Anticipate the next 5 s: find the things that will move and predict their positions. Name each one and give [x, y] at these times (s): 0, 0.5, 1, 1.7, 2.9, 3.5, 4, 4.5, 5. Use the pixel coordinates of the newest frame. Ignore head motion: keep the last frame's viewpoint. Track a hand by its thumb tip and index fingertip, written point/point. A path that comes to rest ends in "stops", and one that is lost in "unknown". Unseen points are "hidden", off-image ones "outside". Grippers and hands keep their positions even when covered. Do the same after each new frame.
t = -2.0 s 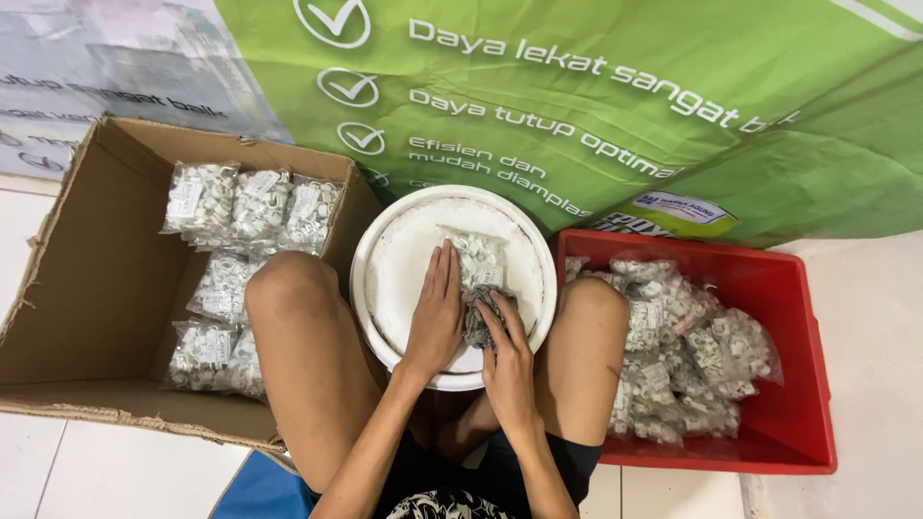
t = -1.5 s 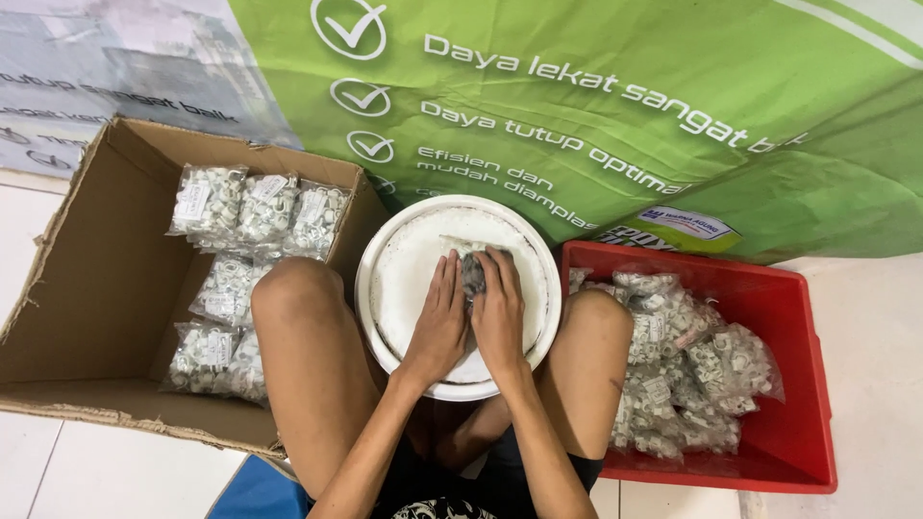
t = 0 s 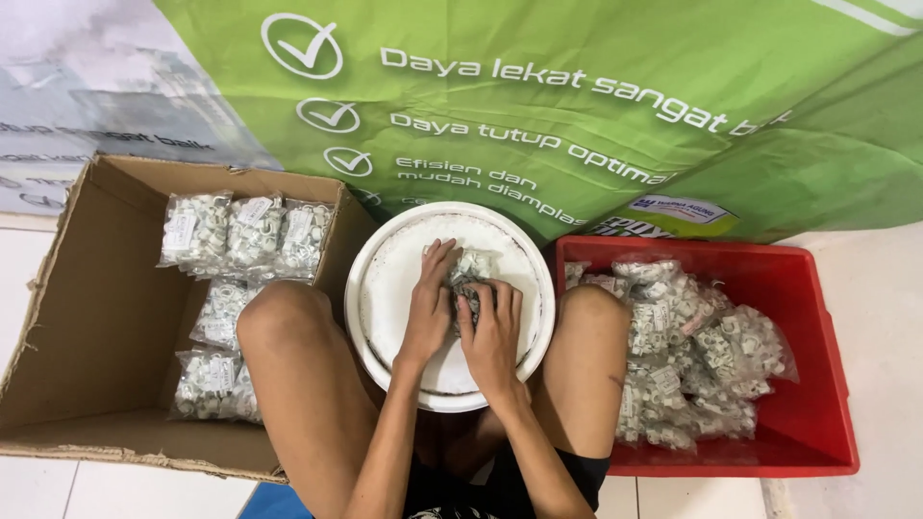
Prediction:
gray patterned cloth: [470, 301] [468, 247] [465, 252] [480, 322] [464, 289] [469, 324] [462, 290] [458, 258] [465, 303]
left hand: [440, 293]/[463, 246] [449, 289]/[452, 240] [453, 283]/[453, 241] [440, 291]/[452, 240] [445, 284]/[447, 239] stops
right hand: [461, 298]/[466, 291] [460, 239]/[468, 235] [462, 261]/[461, 251] [480, 336]/[478, 312] [463, 318]/[466, 274] [468, 346]/[481, 289] [464, 289]/[464, 248] [452, 264]/[447, 238] [473, 325]/[456, 288]

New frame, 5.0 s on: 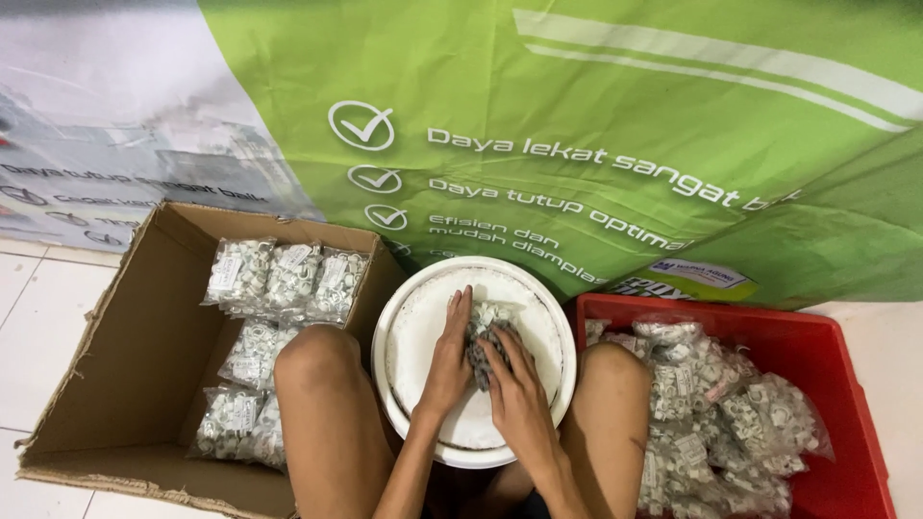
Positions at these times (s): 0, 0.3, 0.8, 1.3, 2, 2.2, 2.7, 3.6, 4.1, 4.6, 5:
gray patterned cloth: [487, 353] [492, 383] [484, 322] [488, 341] [486, 360] [483, 343] [479, 320] [492, 361] [488, 305] [484, 331] [491, 375]
clear bag of small white parts: [490, 326] [497, 341] [476, 350] [483, 330] [492, 333] [483, 336] [477, 338] [494, 335] [482, 349] [480, 352] [489, 338]
left hand: [469, 342]/[469, 290] [465, 351]/[477, 299] [462, 346]/[476, 301] [467, 340]/[470, 301] [461, 348]/[473, 301] [463, 340]/[477, 300] [466, 339]/[472, 298] [476, 331]/[479, 302] [475, 330]/[480, 316] [465, 333]/[479, 303] [464, 335]/[479, 302]
right hand: [495, 375]/[480, 338] [497, 408]/[483, 367] [488, 336]/[482, 304] [488, 357]/[484, 325] [496, 373]/[484, 338] [491, 348]/[485, 317] [484, 328]/[477, 299] [507, 366]/[507, 328] [493, 310]/[493, 282] [492, 341]/[490, 311] [496, 398]/[485, 361]

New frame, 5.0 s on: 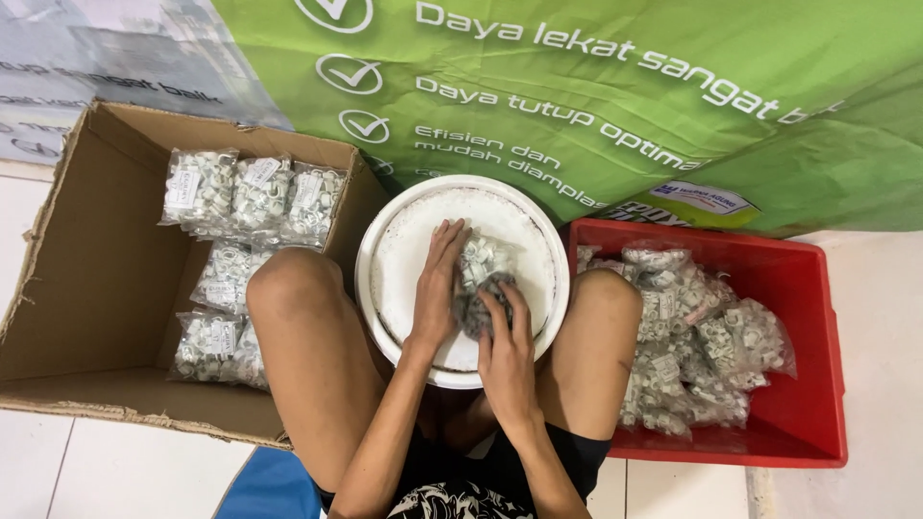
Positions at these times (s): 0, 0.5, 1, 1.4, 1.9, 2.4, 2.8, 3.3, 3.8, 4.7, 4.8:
gray patterned cloth: [485, 307] [549, 325] [547, 325] [547, 324] [537, 277] [490, 288] [486, 312] [485, 249] [486, 250] [490, 309] [489, 295]
left hand: [456, 265]/[473, 229] [508, 280]/[510, 252] [509, 286]/[512, 270] [470, 272]/[469, 257] [466, 266]/[466, 242] [475, 270]/[479, 229] [469, 265]/[476, 229] [466, 267]/[477, 230] stops
right hand: [489, 329]/[479, 292] [565, 316]/[585, 304] [556, 320]/[576, 301] [553, 311]/[578, 297] [533, 291]/[541, 251] [479, 289]/[473, 277] [482, 318]/[487, 283] [491, 244]/[496, 224] [492, 247]/[497, 229] [492, 318]/[493, 287] [491, 298]/[493, 270]

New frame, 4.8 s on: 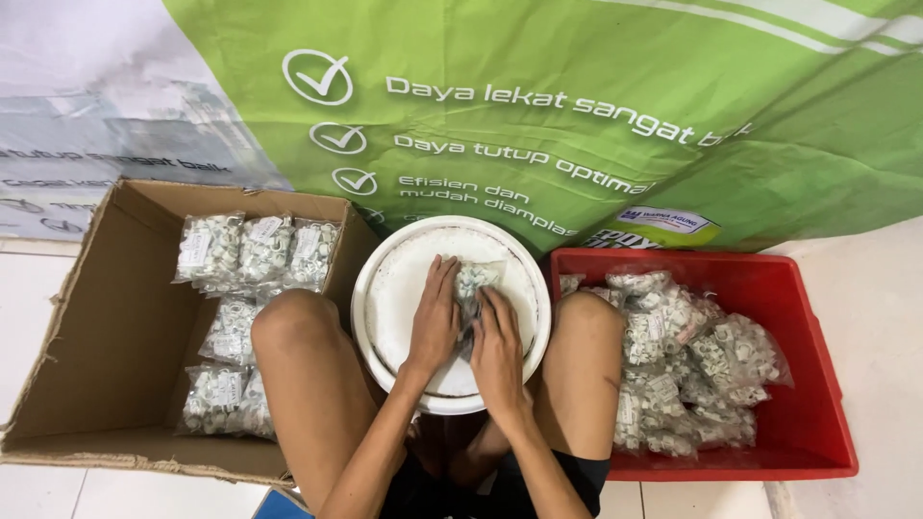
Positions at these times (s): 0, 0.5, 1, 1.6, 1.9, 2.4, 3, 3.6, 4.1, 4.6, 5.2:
gray patterned cloth: [473, 317] [472, 253] [471, 297] [465, 283] [465, 270] [472, 314] [467, 260] [472, 323] [472, 303] [468, 259] [471, 307]
clear bag of small white parts: [477, 290] [467, 295] [472, 285] [464, 290] [459, 290] [474, 287] [460, 287] [474, 288] [473, 286] [461, 291] [473, 285]
right hand: [475, 320]/[475, 294] [471, 254]/[474, 236] [478, 309]/[470, 282] [473, 287]/[473, 267] [468, 272]/[472, 255] [474, 328]/[472, 299] [469, 262]/[474, 246] [478, 334]/[473, 304] [479, 311]/[478, 282] [469, 265]/[469, 245] [477, 321]/[469, 291]

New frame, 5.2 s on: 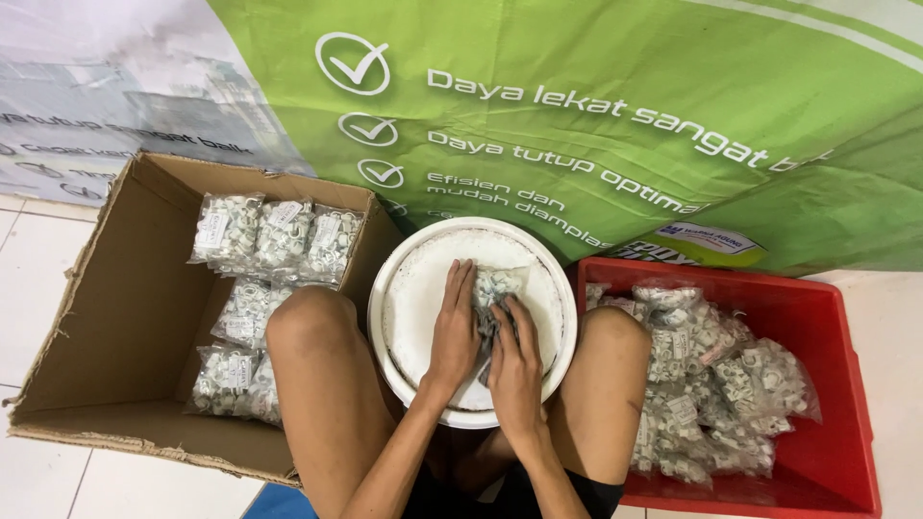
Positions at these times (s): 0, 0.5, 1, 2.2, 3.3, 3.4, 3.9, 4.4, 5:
gray patterned cloth: [493, 321] [493, 313] [489, 275] [488, 308] [493, 336] [493, 339] [486, 301] [484, 293] [493, 352]
right hand: [499, 336]/[493, 304] [499, 325]/[494, 294] [493, 276]/[495, 252] [498, 325]/[498, 286] [493, 364]/[492, 310] [492, 360]/[494, 306] [492, 311]/[498, 273] [491, 310]/[490, 276] [500, 376]/[497, 336]

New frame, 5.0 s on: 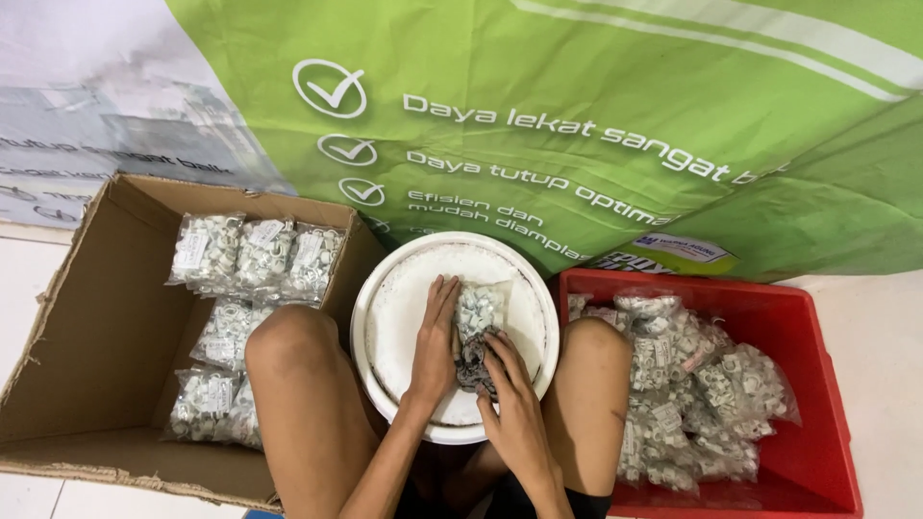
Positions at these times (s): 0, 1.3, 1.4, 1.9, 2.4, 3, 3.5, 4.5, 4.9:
gray patterned cloth: [476, 365] [478, 348] [479, 357] [472, 310] [478, 278] [476, 346] [451, 389] [517, 278] [466, 280]
clear bag of small white parts: [480, 314] [480, 312] [482, 312] [468, 325] [467, 323] [480, 312] [487, 325] [459, 321] [468, 327]
left hand: [452, 322]/[458, 280] [450, 333]/[456, 280] [444, 333]/[458, 280] [452, 315]/[465, 287] [452, 318]/[466, 288] [450, 324]/[464, 286] [487, 291]/[523, 277] [458, 337]/[432, 354] [461, 321]/[454, 284]
right hand: [484, 389]/[480, 349] [480, 372]/[482, 335] [481, 381]/[483, 340] [476, 329]/[480, 298] [483, 295]/[487, 260] [486, 375]/[481, 339] [459, 412]/[450, 373] [533, 285]/[518, 250] [476, 287]/[467, 258]

